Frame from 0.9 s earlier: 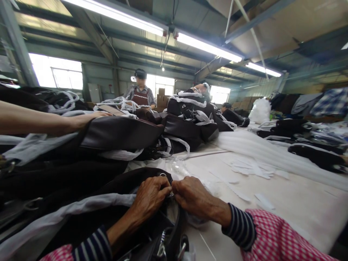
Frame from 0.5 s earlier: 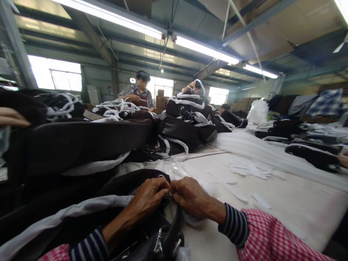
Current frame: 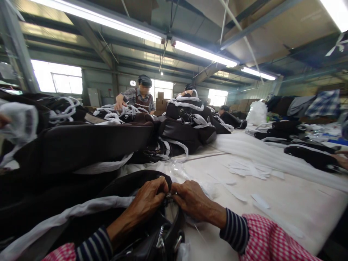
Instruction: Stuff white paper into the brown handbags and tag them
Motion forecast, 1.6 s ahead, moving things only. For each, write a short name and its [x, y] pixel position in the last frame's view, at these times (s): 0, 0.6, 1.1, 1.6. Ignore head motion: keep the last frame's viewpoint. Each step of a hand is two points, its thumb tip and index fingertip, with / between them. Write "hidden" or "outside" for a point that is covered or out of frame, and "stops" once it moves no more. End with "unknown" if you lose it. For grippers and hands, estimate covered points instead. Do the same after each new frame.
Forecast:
left hand: [162, 196]/[166, 194] [165, 193]/[166, 199] [164, 190]/[165, 195] [181, 187]/[174, 191]
right hand: [176, 196]/[175, 197] [178, 198]/[175, 197] [177, 197]/[175, 197] [181, 186]/[180, 191]

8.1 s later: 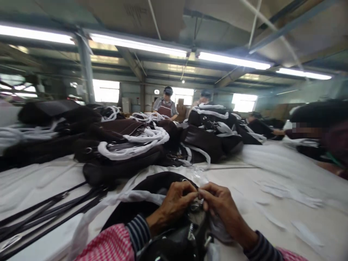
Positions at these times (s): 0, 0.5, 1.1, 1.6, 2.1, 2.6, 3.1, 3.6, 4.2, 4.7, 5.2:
dark handbag with white-wrapped handles: [166, 225] [168, 221] [169, 220] [169, 220] [169, 220] [170, 219] [168, 220] [165, 220] [177, 242] outside [173, 240]
coiled strap wrapped in white paper: [219, 223] [219, 223] [219, 223] [219, 223] [219, 223] [219, 223] [219, 223] [221, 217] [222, 214] [228, 216] [224, 215]
left hand: [199, 194]/[198, 199] [200, 193]/[197, 200] [203, 195]/[199, 199] [201, 192]/[196, 199] [203, 193]/[197, 199] [204, 196]/[198, 202] [202, 193]/[196, 199] [199, 189]/[194, 193] unknown
right hand: [198, 189]/[200, 197] [199, 189]/[201, 195] [200, 189]/[201, 195] [199, 191]/[201, 196] [199, 192]/[201, 197] [206, 183]/[204, 191] [207, 183]/[206, 188] [219, 239]/[216, 220] [217, 236]/[220, 227] [226, 227]/[227, 228] [223, 235]/[221, 226]

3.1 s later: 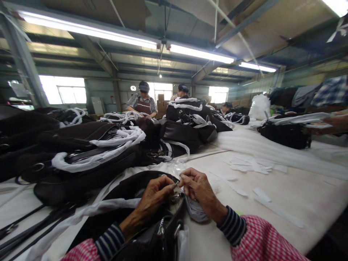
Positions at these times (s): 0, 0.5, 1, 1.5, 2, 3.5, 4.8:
dark handbag with white-wrapped handles: [145, 220] [142, 220] [149, 240] outside [151, 237] [142, 231] [152, 228]
coiled strap wrapped in white paper: [196, 208] [196, 201] [198, 198] [202, 199] [200, 198] [182, 204] [205, 191]
right hand: [181, 174]/[182, 178] [195, 221]/[192, 205] [195, 219]/[196, 210] [200, 209]/[201, 210] [199, 217]/[197, 209] [188, 219]/[188, 222] [207, 183]/[206, 186]

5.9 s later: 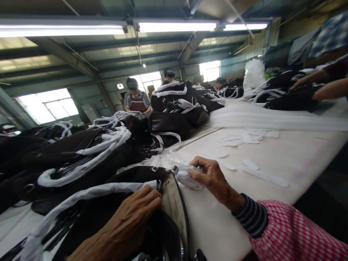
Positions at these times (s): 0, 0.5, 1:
dark handbag with white-wrapped handles: [133, 221] [132, 231] [136, 223]
coiled strap wrapped in white paper: [190, 177] [172, 191] [175, 189]
left hand: [147, 211]/[155, 221] [147, 213]/[156, 220] [158, 197]/[158, 206]
right hand: [189, 170]/[190, 173] [179, 213]/[178, 213] [183, 213]/[180, 214]

